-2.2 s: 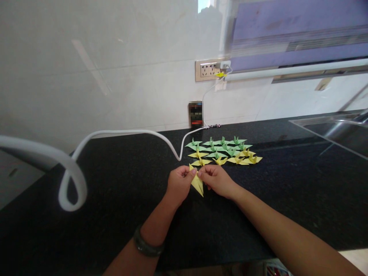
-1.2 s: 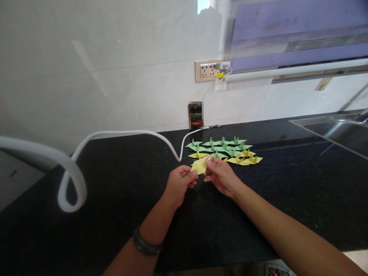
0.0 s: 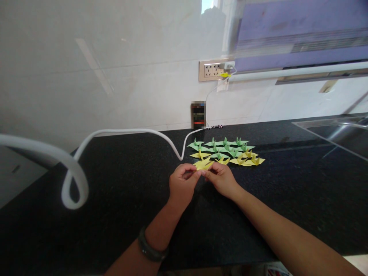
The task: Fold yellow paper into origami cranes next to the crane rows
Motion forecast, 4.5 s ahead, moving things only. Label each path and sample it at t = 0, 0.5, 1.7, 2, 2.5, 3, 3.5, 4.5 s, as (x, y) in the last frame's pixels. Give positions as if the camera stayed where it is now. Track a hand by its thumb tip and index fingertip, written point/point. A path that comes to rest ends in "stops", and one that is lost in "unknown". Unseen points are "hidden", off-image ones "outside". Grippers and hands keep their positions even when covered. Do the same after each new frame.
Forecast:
left hand: (200, 173)/(196, 169) (201, 173)/(198, 169) (197, 172)/(199, 171) (197, 172)/(200, 171) (195, 168)/(199, 169) (198, 169)/(196, 170) (196, 169)/(196, 169) (201, 171)/(202, 181)
right hand: (202, 172)/(205, 176) (201, 174)/(201, 176) (204, 170)/(201, 175) (204, 170)/(202, 175) (204, 169)/(207, 174) (202, 172)/(206, 178) (201, 174)/(205, 179) (217, 157)/(218, 163)

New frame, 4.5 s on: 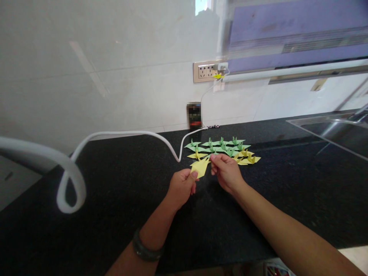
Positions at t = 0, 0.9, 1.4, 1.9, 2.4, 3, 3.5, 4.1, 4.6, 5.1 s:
yellow folded origami paper: (200, 167) (195, 167) (192, 165) (193, 168) (194, 169) (193, 169) (190, 169) (192, 169) (191, 169) (187, 167)
left hand: (197, 171)/(198, 181) (184, 163)/(183, 170) (182, 162)/(187, 161) (193, 168)/(195, 166) (195, 171)/(196, 173) (195, 173)/(196, 176) (191, 168)/(195, 169) (194, 172)/(196, 171) (193, 171)/(195, 173) (192, 169)/(194, 167)
right hand: (213, 157)/(214, 163) (205, 164)/(204, 172) (199, 171)/(199, 179) (201, 171)/(202, 166) (201, 171)/(201, 171) (201, 173)/(200, 176) (199, 176)/(192, 172) (201, 172)/(199, 173) (199, 175)/(195, 173) (197, 179)/(190, 170)

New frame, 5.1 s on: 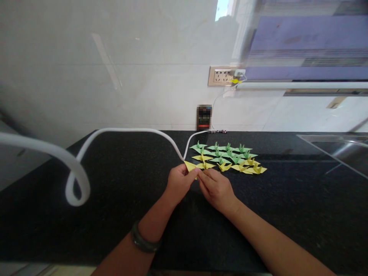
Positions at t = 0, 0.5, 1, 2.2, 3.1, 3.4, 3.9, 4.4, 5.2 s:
yellow folded origami paper: (193, 168) (195, 175) (195, 177) (197, 172) (202, 168) (202, 167) (203, 167) (203, 168) (200, 172)
right hand: (201, 181)/(195, 172) (202, 174)/(201, 178) (201, 177)/(201, 181) (203, 174)/(201, 177) (205, 171)/(202, 174) (204, 171)/(201, 174) (205, 171)/(203, 175) (205, 172)/(203, 176) (208, 173)/(201, 169)

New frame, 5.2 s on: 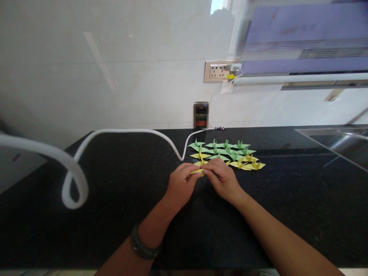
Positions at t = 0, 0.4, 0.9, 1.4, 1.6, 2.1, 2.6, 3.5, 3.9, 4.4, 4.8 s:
left hand: (199, 173)/(201, 169) (198, 173)/(200, 172) (198, 173)/(200, 172) (200, 175)/(200, 175) (198, 174)/(199, 177) (196, 168)/(195, 170) (200, 174)/(201, 174) (200, 173)/(201, 168) (199, 172)/(201, 168) (201, 174)/(202, 169) (200, 172)/(202, 171)
right hand: (206, 172)/(199, 169) (206, 173)/(200, 169) (205, 173)/(199, 172) (204, 175)/(201, 175) (204, 176)/(201, 178) (203, 171)/(206, 176) (205, 171)/(201, 166) (205, 173)/(200, 170) (204, 173)/(199, 166) (204, 172)/(203, 173) (203, 175)/(200, 175)

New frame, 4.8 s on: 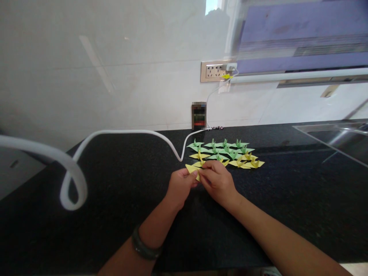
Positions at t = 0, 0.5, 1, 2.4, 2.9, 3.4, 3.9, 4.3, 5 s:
right hand: (203, 175)/(199, 175) (199, 180)/(192, 172) (200, 173)/(200, 178) (201, 173)/(201, 178) (201, 172)/(198, 174) (203, 171)/(201, 172) (204, 170)/(203, 173) (203, 170)/(204, 174) (205, 174)/(200, 174)

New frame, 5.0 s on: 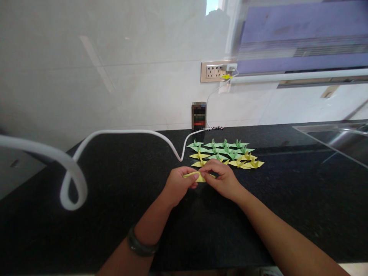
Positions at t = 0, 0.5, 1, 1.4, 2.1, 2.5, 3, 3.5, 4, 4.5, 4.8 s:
yellow folded origami paper: (198, 176) (198, 179) (195, 176) (196, 178) (197, 165) (197, 166) (197, 169) (198, 169) (196, 166) stops
left hand: (200, 174)/(199, 175) (198, 174)/(199, 176) (198, 173)/(198, 174) (198, 174)/(199, 175) (197, 170)/(199, 169) (197, 171)/(197, 167) (197, 173)/(197, 172) (199, 174)/(199, 173) stops

